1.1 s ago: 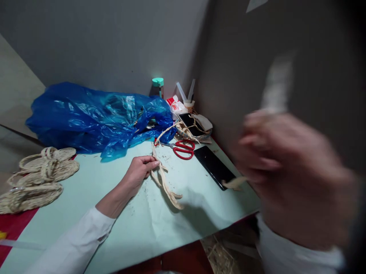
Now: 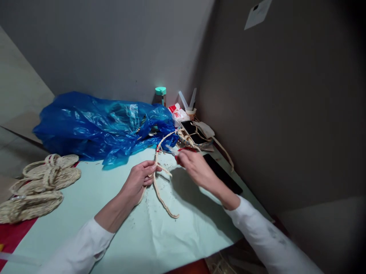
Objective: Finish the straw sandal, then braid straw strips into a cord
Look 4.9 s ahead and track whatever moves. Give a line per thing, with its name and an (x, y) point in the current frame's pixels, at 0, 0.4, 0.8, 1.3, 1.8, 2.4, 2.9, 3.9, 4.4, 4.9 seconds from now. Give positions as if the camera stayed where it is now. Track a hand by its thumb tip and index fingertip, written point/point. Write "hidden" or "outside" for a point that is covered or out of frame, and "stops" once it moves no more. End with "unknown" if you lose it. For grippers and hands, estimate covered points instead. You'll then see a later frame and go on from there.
pale straw strip: (176, 153) (163, 165) (166, 168) (164, 171) (165, 170) hidden hidden hidden hidden hidden
left hand: (160, 167)/(160, 166) (161, 166)/(162, 164) (164, 167)/(163, 165) (164, 166)/(162, 166) (163, 166)/(161, 168) (161, 171)/(162, 171) (160, 168)/(160, 168) (156, 169)/(156, 173) (161, 176)/(163, 181) (169, 176)/(169, 173)
right hand: (182, 152)/(181, 163) (163, 166)/(162, 168) (167, 168)/(169, 174) (168, 172)/(172, 177) (169, 172)/(165, 169) (159, 177)/(157, 175) (160, 163)/(163, 167) (162, 168)/(163, 178) stops

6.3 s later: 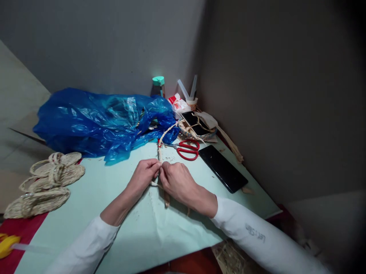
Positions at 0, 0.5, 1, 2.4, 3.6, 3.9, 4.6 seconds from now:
left hand: (162, 165)/(156, 175) (162, 163)/(155, 173) (162, 167)/(158, 181) (166, 167)/(163, 167) (164, 169)/(163, 167) (161, 169)/(160, 175) (157, 164)/(159, 167)
right hand: (163, 169)/(164, 174) (165, 158)/(167, 165) (164, 164)/(168, 174) (174, 171)/(170, 175) (162, 166)/(166, 176) (166, 168)/(169, 177) (162, 167)/(162, 175)

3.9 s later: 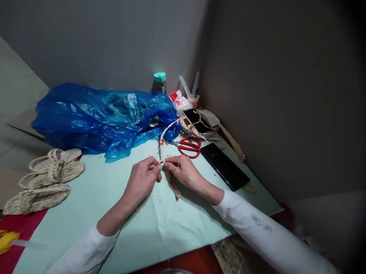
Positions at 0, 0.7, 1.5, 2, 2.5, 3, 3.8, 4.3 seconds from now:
left hand: (163, 166)/(161, 173) (159, 161)/(160, 165) (168, 166)/(165, 168) (166, 164)/(166, 165) (167, 165)/(167, 162) (166, 168)/(164, 167) (168, 170)/(166, 179) (170, 166)/(172, 167)
right hand: (167, 165)/(171, 175) (164, 164)/(163, 172) (172, 168)/(173, 172) (164, 182)/(164, 185) (165, 165)/(164, 169) (166, 167)/(166, 179) (167, 166)/(166, 175) (168, 170)/(164, 173)

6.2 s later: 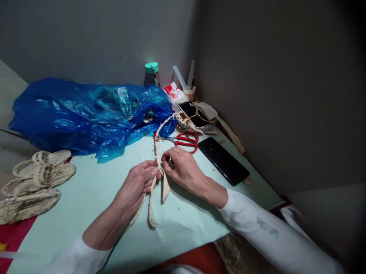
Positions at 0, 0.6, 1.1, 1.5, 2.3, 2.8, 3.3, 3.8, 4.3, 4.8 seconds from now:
braided straw cord: (157, 151) (154, 151) (149, 149) (147, 149) (146, 148) (147, 148) (150, 148) (146, 148) (149, 148) (150, 148)
red-handled scissors: (180, 140) (177, 141) (176, 153) (166, 165) (162, 171) (158, 169) (162, 169) (190, 148) (185, 143) (185, 143)
thin straw offcut: hidden hidden (181, 145) (181, 145) (181, 145) (181, 145) (181, 145) (181, 145) (184, 136) (188, 128)
left hand: (164, 168)/(162, 165) (160, 167)/(159, 165) (152, 162)/(153, 159) (153, 161)/(152, 159) (153, 163)/(149, 159) (152, 161)/(149, 157) (156, 164)/(155, 159) (148, 158)/(145, 162) (155, 160)/(150, 168) (157, 161)/(152, 170)
right hand: (167, 162)/(163, 163) (188, 144)/(185, 141) (184, 163)/(183, 157) (161, 180)/(165, 166) (154, 182)/(165, 174) (156, 176)/(163, 172) (163, 173)/(164, 173) (194, 152)/(196, 151) (182, 145)/(179, 146) (189, 142)/(188, 140)

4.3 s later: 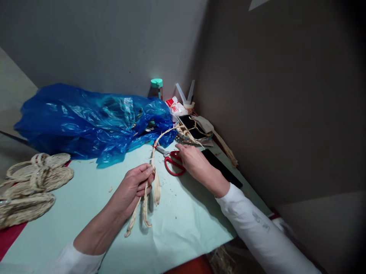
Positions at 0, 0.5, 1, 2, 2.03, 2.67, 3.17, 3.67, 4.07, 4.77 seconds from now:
thin straw offcut: (185, 147) (189, 139) (192, 132) (340, 112) (340, 112) hidden hidden hidden hidden hidden
left hand: (158, 168)/(152, 175) (159, 169)/(154, 177) (160, 170)/(155, 178) (162, 171)/(159, 178) (162, 172)/(159, 178) (162, 177)/(163, 186) (157, 174)/(152, 191) (164, 183)/(166, 190) (163, 171)/(164, 173) (162, 175)/(160, 187)
right hand: (181, 155)/(178, 155) (188, 152)/(187, 150) (195, 137)/(193, 138) (215, 139)/(207, 142) unknown

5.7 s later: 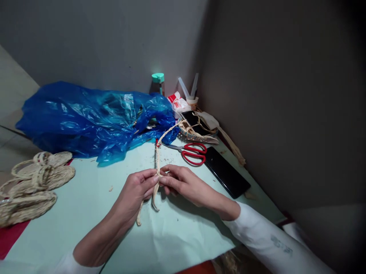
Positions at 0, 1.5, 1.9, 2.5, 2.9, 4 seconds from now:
wide straw strip: (233, 147) (233, 147) (218, 159) (174, 192) (168, 184) (169, 191)
right hand: (160, 178)/(161, 184) (196, 144)/(197, 145) (227, 135)/(223, 137) (165, 161)/(163, 166) (163, 172)/(168, 174) (166, 184)/(167, 174)

